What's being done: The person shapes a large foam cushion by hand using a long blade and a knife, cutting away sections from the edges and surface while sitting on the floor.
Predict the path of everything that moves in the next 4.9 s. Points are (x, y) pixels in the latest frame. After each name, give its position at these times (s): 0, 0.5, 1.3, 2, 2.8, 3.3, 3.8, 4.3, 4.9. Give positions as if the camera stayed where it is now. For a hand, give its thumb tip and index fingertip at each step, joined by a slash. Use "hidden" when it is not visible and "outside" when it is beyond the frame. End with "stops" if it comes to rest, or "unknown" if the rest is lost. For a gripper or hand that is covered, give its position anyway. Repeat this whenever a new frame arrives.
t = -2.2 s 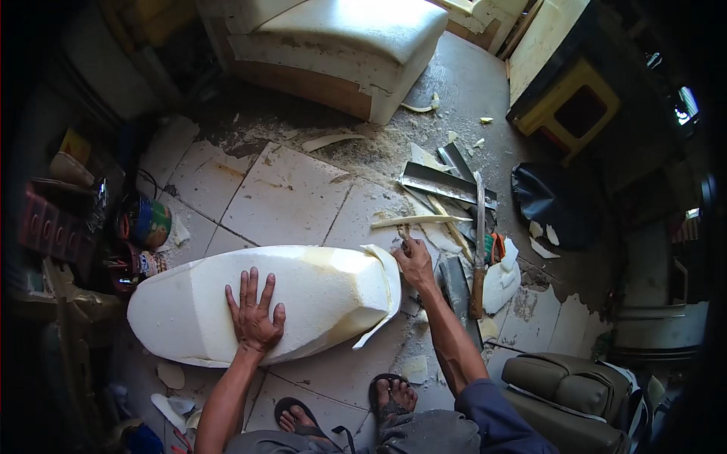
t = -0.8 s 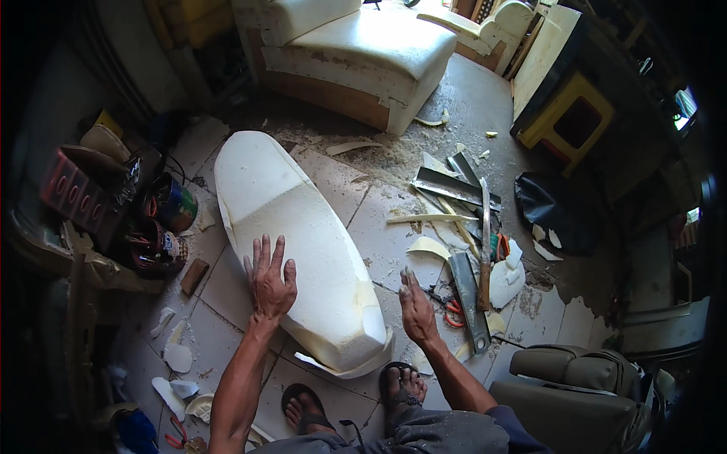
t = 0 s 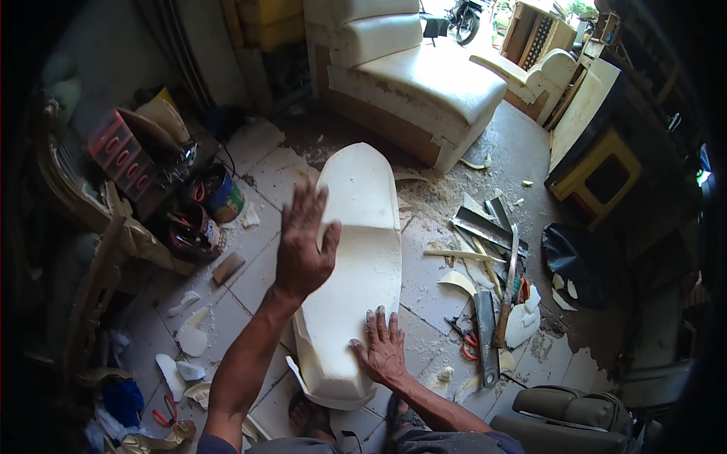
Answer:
white foam motorcycle seat cushion: (352, 272) (350, 272) (351, 265) (339, 272) (343, 268) (357, 273) (359, 266) (339, 267) (335, 272)
light gray flat metal rasp: (486, 336) (486, 336) (487, 319) (485, 328) (314, 286) (476, 286) (460, 306) stops
dark metal channel rasp: (488, 230) (488, 230) (488, 230) (488, 230) (488, 230) (488, 230) (488, 230) (506, 204) (357, 254)
left hand: (335, 225)/(323, 187) (363, 279)/(356, 253) (375, 338)/(377, 303) (350, 307)/(342, 278) (279, 269)/(303, 252) (332, 291)/(325, 268) (326, 303)/(323, 275) (322, 309)/(321, 281) (328, 287)/(321, 266)
right hand: (352, 344)/(370, 314) (359, 343)/(377, 317) (495, 327)/(512, 315) (477, 370)/(502, 353) (339, 348)/(338, 323) (460, 323)/(478, 315) (490, 265)/(490, 256) (514, 226)/(515, 222) (371, 298)/(370, 279)

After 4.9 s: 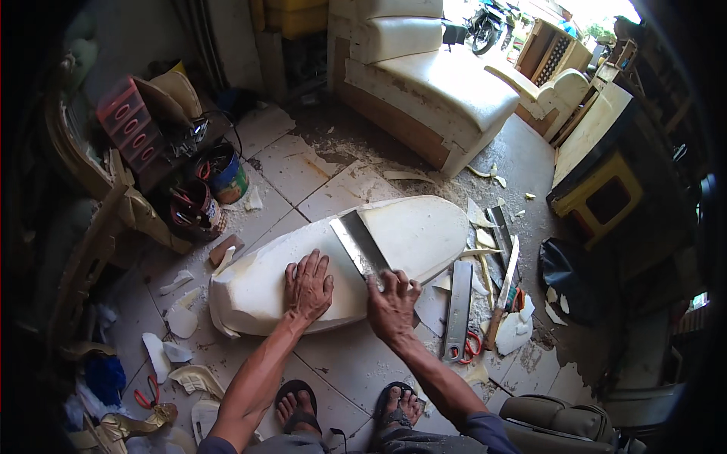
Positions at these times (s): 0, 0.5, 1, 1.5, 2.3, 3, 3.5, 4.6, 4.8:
dark metal channel rasp: (363, 250) (370, 288) (369, 277) (375, 281) (409, 306) (393, 305) (368, 248) (380, 266) (390, 282)
left hand: (330, 280)/(325, 258) (330, 282)/(326, 256) (335, 281)/(330, 254) (335, 278)/(330, 252) (344, 281)/(340, 253) (346, 277)/(342, 250) (335, 279)/(331, 253) (336, 279)/(334, 253) (339, 277)/(337, 252)
right hand: (373, 295)/(373, 275) (393, 356)/(383, 332) (393, 343)/(385, 319) (399, 346)/(387, 321) (434, 351)/(418, 325) (415, 362)/(406, 340) (396, 311)/(382, 285) (408, 331)/(396, 302) (417, 342)/(405, 315)

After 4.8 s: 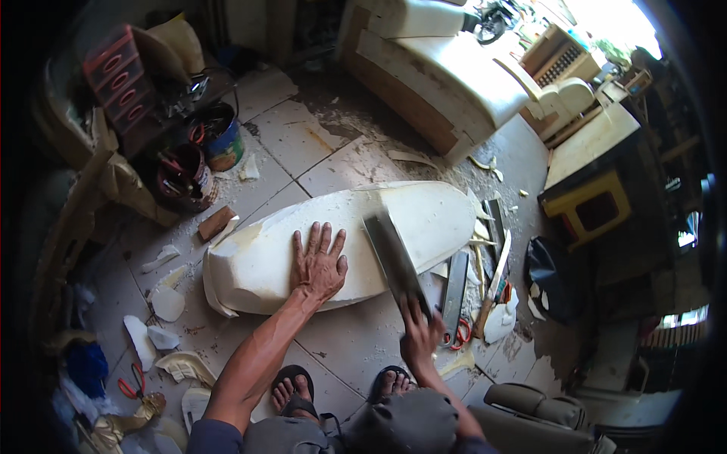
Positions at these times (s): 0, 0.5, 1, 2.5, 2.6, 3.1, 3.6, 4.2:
dark metal channel rasp: (396, 267) (384, 246) (411, 301) (403, 256) (389, 215) (393, 298) (388, 238) (419, 300)
left hand: (342, 258)/(341, 231) (336, 258)/(335, 231) (353, 258)/(355, 232) (347, 257)/(350, 231) (343, 256)/(346, 230) (351, 253)/(343, 223) (341, 253)/(332, 222) (358, 254)/(350, 224)
right hand: (415, 327)/(406, 300) (407, 309)/(394, 283) (422, 353)/(415, 331) (426, 321)/(414, 293) (411, 281)/(399, 250) (402, 357)/(394, 338) (407, 305)/(397, 276) (430, 331)/(420, 305)

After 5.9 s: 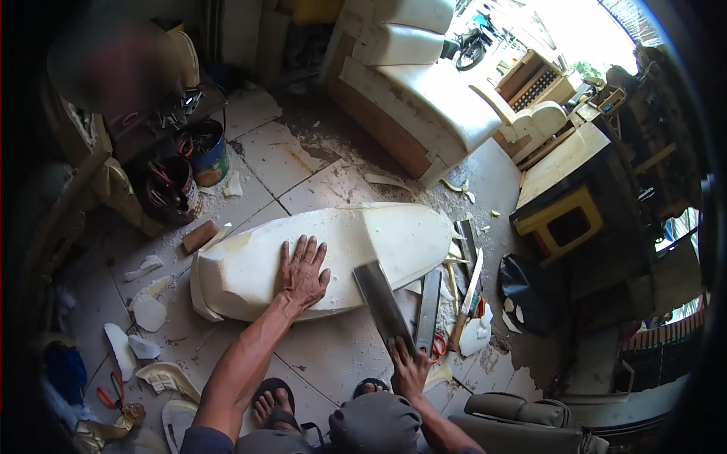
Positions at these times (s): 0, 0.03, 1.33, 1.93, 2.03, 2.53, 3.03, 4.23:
white foam motorcycle seat cushion: (323, 259) (327, 259) (347, 272) (326, 272) (326, 275) (312, 278) (345, 270) (333, 289)
light gray flat metal rasp: (428, 312) (428, 312) (428, 312) (471, 321) (455, 303) (361, 244) (438, 250) (323, 294)
dark metal channel rasp: (384, 309) (389, 310) (478, 314) stops
left hand: (326, 272)/(323, 244) (327, 272)/(324, 244) (373, 355)/(385, 333) (314, 284)/(305, 255) (320, 284)/(310, 256) (322, 291)/(317, 262) (340, 298)/(348, 275) (301, 314)/(272, 290)
right hand: (396, 334)/(384, 312) (397, 336)/(386, 314) (420, 275)/(433, 262) (440, 352)/(459, 341) (427, 348)/(447, 334) (370, 286)/(375, 269) (436, 279)/(444, 264) (345, 323)/(332, 307)

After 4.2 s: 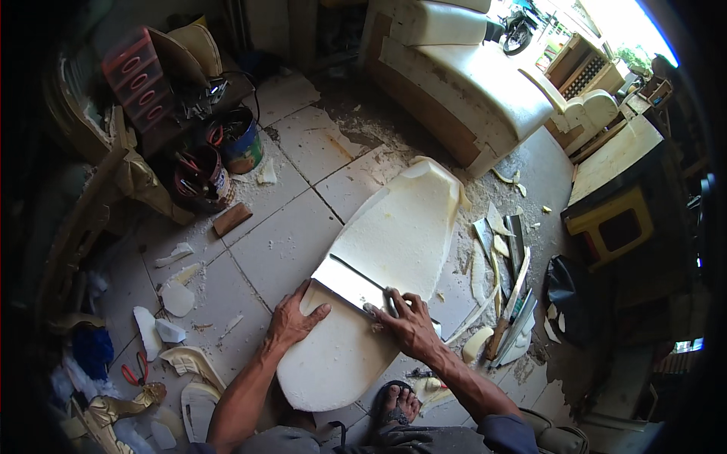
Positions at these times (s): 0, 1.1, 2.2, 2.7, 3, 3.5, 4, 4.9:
light gray flat metal rasp: (358, 291) (379, 305) (372, 289) (380, 316) (387, 331) (352, 272) (403, 314) (374, 253)
left hand: (332, 310)/(306, 281) (330, 313)/(306, 278) (318, 287)/(298, 254) (318, 290)/(304, 256) (317, 291)/(302, 258) (315, 291)/(302, 257) (323, 290)/(306, 259) (325, 289)/(311, 258)
right hand: (377, 323)/(366, 305) (391, 331)/(381, 316) (389, 367)/(386, 333) (408, 367)/(398, 349) (412, 380)/(405, 362) (399, 342)/(386, 324) (431, 357)/(418, 336) (414, 316)/(401, 292)

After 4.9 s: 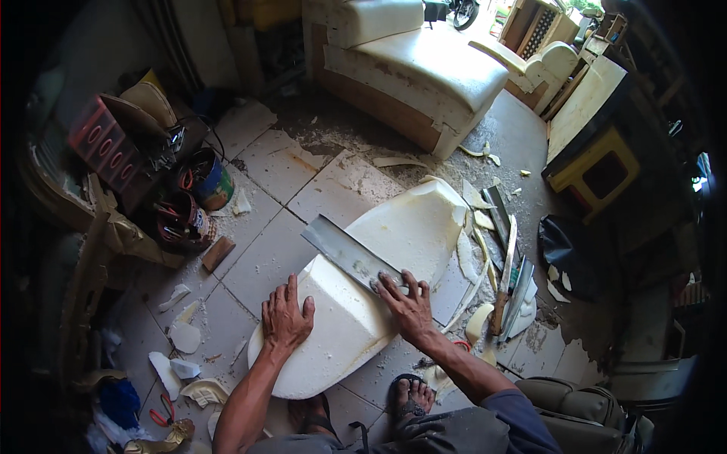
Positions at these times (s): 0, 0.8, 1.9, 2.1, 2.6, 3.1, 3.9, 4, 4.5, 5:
white foam motorcycle seat cushion: (358, 288) (359, 276) (353, 292) (363, 279) (334, 192) (368, 133) (351, 261) (354, 280) (368, 287) (358, 313)
light gray flat metal rasp: (350, 257) (485, 302) (473, 311) (486, 309) (364, 328) (289, 320) (521, 282) (522, 293) stops
left hand: (309, 301)/(290, 275) (314, 308)/(277, 261) (261, 386)/(270, 374) (253, 346)/(265, 330) (207, 188)/(224, 187) (237, 73)/(254, 87) (315, 377)/(316, 372) (322, 389)/(311, 382) (353, 338)/(345, 313) (337, 360)/(336, 340)
right hand: (404, 308)/(384, 288) (392, 267)/(407, 231) (457, 348)/(484, 329) (476, 344)/(491, 332) (397, 345)/(395, 339) (332, 322)/(329, 315) (507, 302)/(526, 292) (502, 285)/(524, 270) (393, 293)/(409, 270) (407, 321)/(426, 311)

